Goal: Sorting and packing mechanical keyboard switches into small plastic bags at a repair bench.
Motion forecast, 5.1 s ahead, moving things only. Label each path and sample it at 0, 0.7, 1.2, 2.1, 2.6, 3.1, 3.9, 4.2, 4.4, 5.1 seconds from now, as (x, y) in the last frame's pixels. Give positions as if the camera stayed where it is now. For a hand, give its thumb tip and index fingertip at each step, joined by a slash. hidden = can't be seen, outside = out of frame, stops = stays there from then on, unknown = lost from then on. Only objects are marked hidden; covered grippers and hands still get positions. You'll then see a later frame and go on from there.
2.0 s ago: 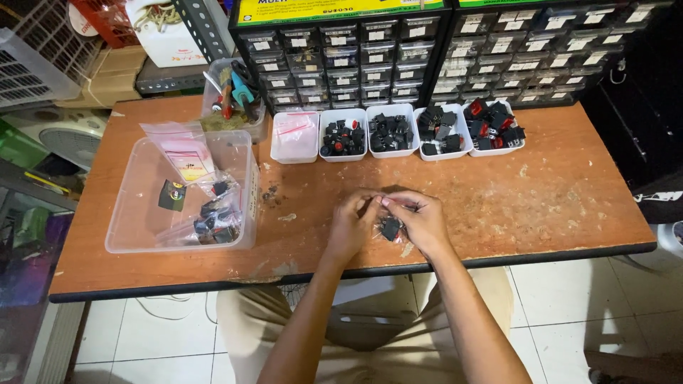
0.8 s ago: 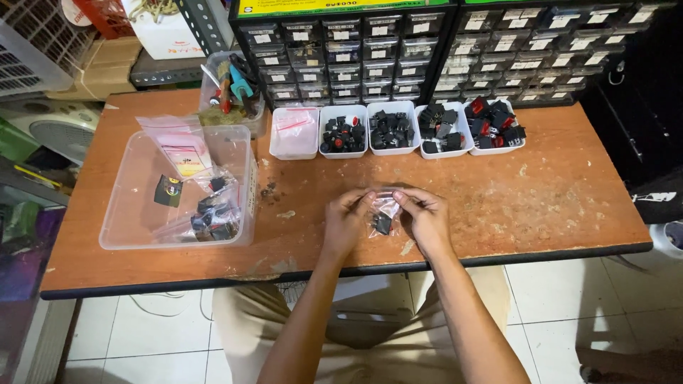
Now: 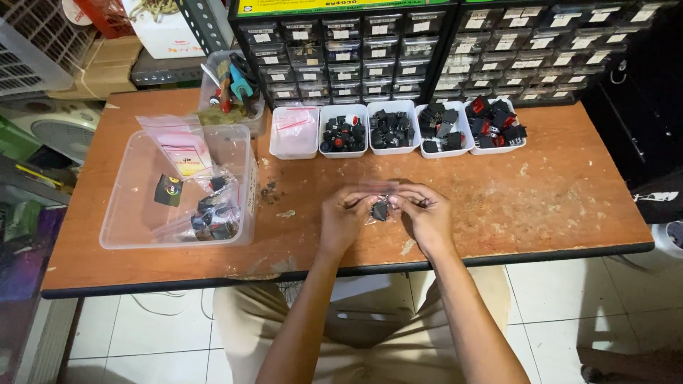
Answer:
small zip bag containing a black switch: (379, 205) (371, 200) (380, 202) (388, 207) (261, 181) (162, 204) (180, 224) stops
small clear zip bag: hidden hidden hidden hidden hidden hidden hidden hidden (301, 150) (387, 189)
left hand: (381, 193)/(375, 185) (371, 188)/(360, 181) (377, 198)/(360, 178) (392, 203)/(384, 199) (248, 166)/(250, 158) (143, 191)/(145, 185) (299, 144)/(295, 128) (303, 156)/(306, 157) (301, 152)/(304, 151) (368, 185)/(376, 181)
right hand: (390, 198)/(396, 185) (388, 204)/(387, 190) (385, 203)/(385, 194) (393, 191)/(393, 186) (406, 189)/(403, 189) (402, 191)/(400, 193) (396, 195)/(393, 195) (396, 195)/(393, 197) (394, 194)/(390, 195) (391, 198)/(393, 190)

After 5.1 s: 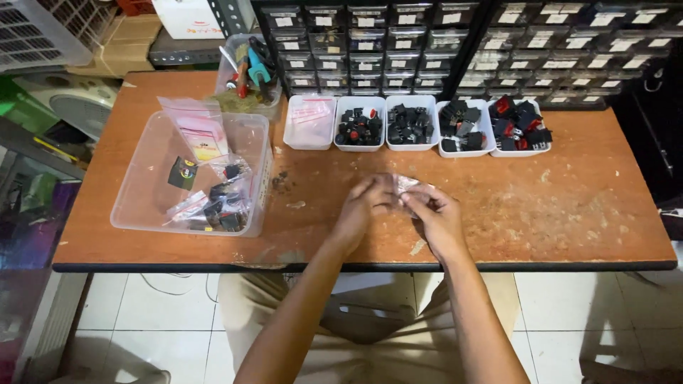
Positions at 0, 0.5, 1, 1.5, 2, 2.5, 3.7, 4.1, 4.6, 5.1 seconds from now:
small clear zip bag: (401, 188) (394, 200) (397, 210) (383, 195) (376, 193) (389, 200) (391, 195) (382, 187) stops
left hand: (382, 183)/(390, 178) (376, 187)/(378, 188) (400, 193)/(402, 186) (395, 173)/(394, 169) (383, 171)/(383, 168) (386, 187)/(373, 178) (398, 206)/(384, 195) (400, 197)/(395, 178) (395, 193)/(386, 176) (384, 187)/(386, 185)
right hand: (405, 198)/(407, 189) (416, 185)/(416, 183) (394, 198)/(397, 192) (401, 195)/(397, 197) (409, 191)/(401, 192) (400, 196)/(402, 192) (405, 199)/(405, 191) (400, 199)/(400, 191) (403, 198)/(407, 196) (400, 205)/(402, 201)

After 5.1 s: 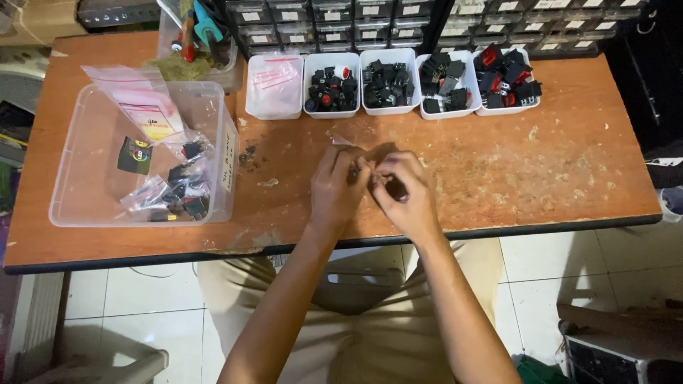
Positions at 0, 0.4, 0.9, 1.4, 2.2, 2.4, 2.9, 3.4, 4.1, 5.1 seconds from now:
small clear zip bag: (354, 156) (364, 162) (367, 163) (370, 164) (374, 164) (364, 163) (371, 163) (368, 165) (371, 163) (364, 155)
left hand: (359, 158)/(361, 156) (363, 157)/(366, 151) (385, 181)/(388, 162) (364, 150)/(358, 144) (377, 169)/(373, 150) (366, 149)/(365, 141) (371, 167)/(371, 150) (386, 179)/(371, 142) (384, 181)/(362, 143) (379, 166)/(359, 132)
right hand: (378, 177)/(379, 173) (366, 189)/(369, 169) (374, 182)/(373, 174) (375, 181)/(374, 178) (368, 183)/(368, 176) (364, 185)/(365, 175) (377, 185)/(369, 173) (391, 179)/(375, 168) (390, 177)/(376, 168) (437, 69)/(453, 47)

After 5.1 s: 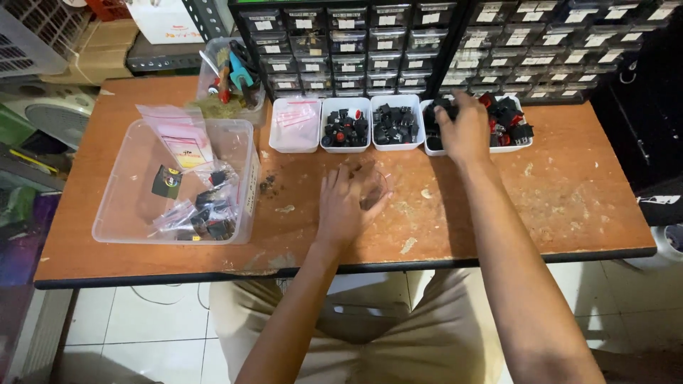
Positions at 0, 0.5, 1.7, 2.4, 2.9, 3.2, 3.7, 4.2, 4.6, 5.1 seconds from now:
small clear zip bag: (375, 185) (373, 183) (375, 186) (377, 184) (378, 191) (379, 192) (380, 192) (382, 191) (387, 184) (390, 174)
black switch with red rocker: hidden (456, 122) (415, 176) (408, 175) (398, 182) (394, 186) (385, 191) (387, 191) (390, 188) (386, 184)
left hand: (388, 195)/(370, 164) (388, 195)/(369, 164) (386, 195)/(370, 168) (388, 198)/(372, 169) (392, 203)/(379, 176) (392, 204)/(379, 176) (385, 210)/(381, 176) (381, 201)/(378, 177) (381, 202)/(377, 184) (383, 196)/(375, 182)
right hand: (439, 112)/(452, 93) (450, 129)/(463, 103) (409, 185)/(421, 170) (409, 184)/(425, 166) (398, 191)/(409, 176) (395, 194)/(405, 178) (385, 210)/(392, 178) (391, 197)/(391, 184) (401, 185)/(399, 179) (405, 167)/(398, 162)

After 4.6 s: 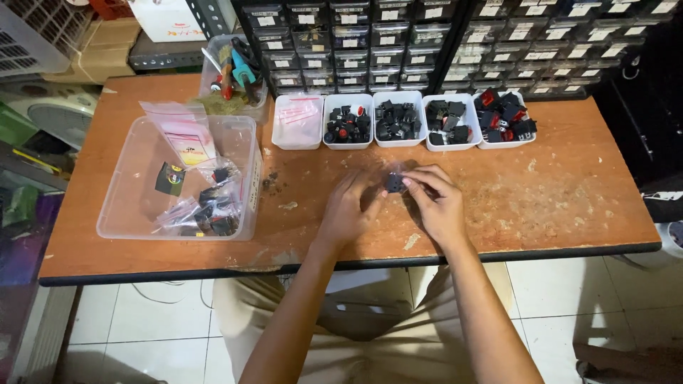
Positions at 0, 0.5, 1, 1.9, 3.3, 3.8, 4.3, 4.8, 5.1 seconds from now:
small clear zip bag: (391, 179) (394, 169) (380, 168) (388, 181) (397, 181) (401, 179) (399, 177) (401, 183) (402, 184)
black switch with red rocker: (394, 183) (391, 179) (378, 182) (383, 192) (386, 196) (392, 194) (387, 191) stops
left hand: (384, 198)/(381, 179) (387, 191)/(379, 177) (377, 184)/(370, 168) (380, 196)/(380, 182) (381, 198)/(374, 172) (384, 207)/(381, 179) (385, 208)/(381, 179) (383, 205)/(379, 173) (380, 200)/(375, 173)
right hand: (405, 180)/(403, 174) (410, 162)/(402, 156) (386, 193)/(392, 174) (388, 190)/(390, 182) (391, 192)/(394, 182) (396, 189)/(400, 176) (388, 196)/(397, 181) (390, 193)/(401, 180) (391, 195)/(401, 178)

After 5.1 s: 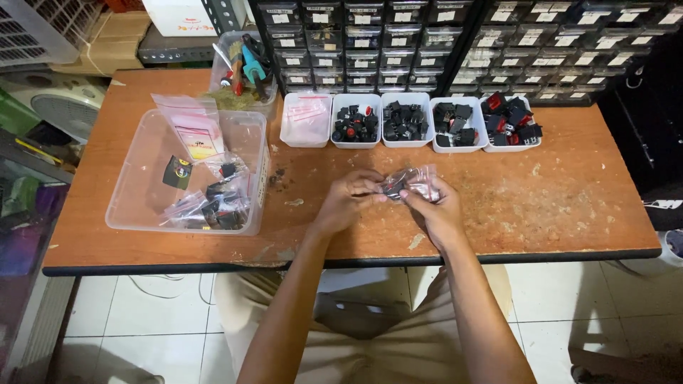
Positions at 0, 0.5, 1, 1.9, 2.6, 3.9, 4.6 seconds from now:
small clear zip bag: (410, 183) (408, 186) (402, 186) (398, 177) (393, 170) (389, 178) (387, 177)
right hand: (398, 195)/(409, 178) (401, 190)/(413, 175) (405, 191)/(409, 182) (416, 178)/(429, 161) (391, 184)/(396, 171) (387, 189)/(390, 181) (391, 187)/(391, 180)

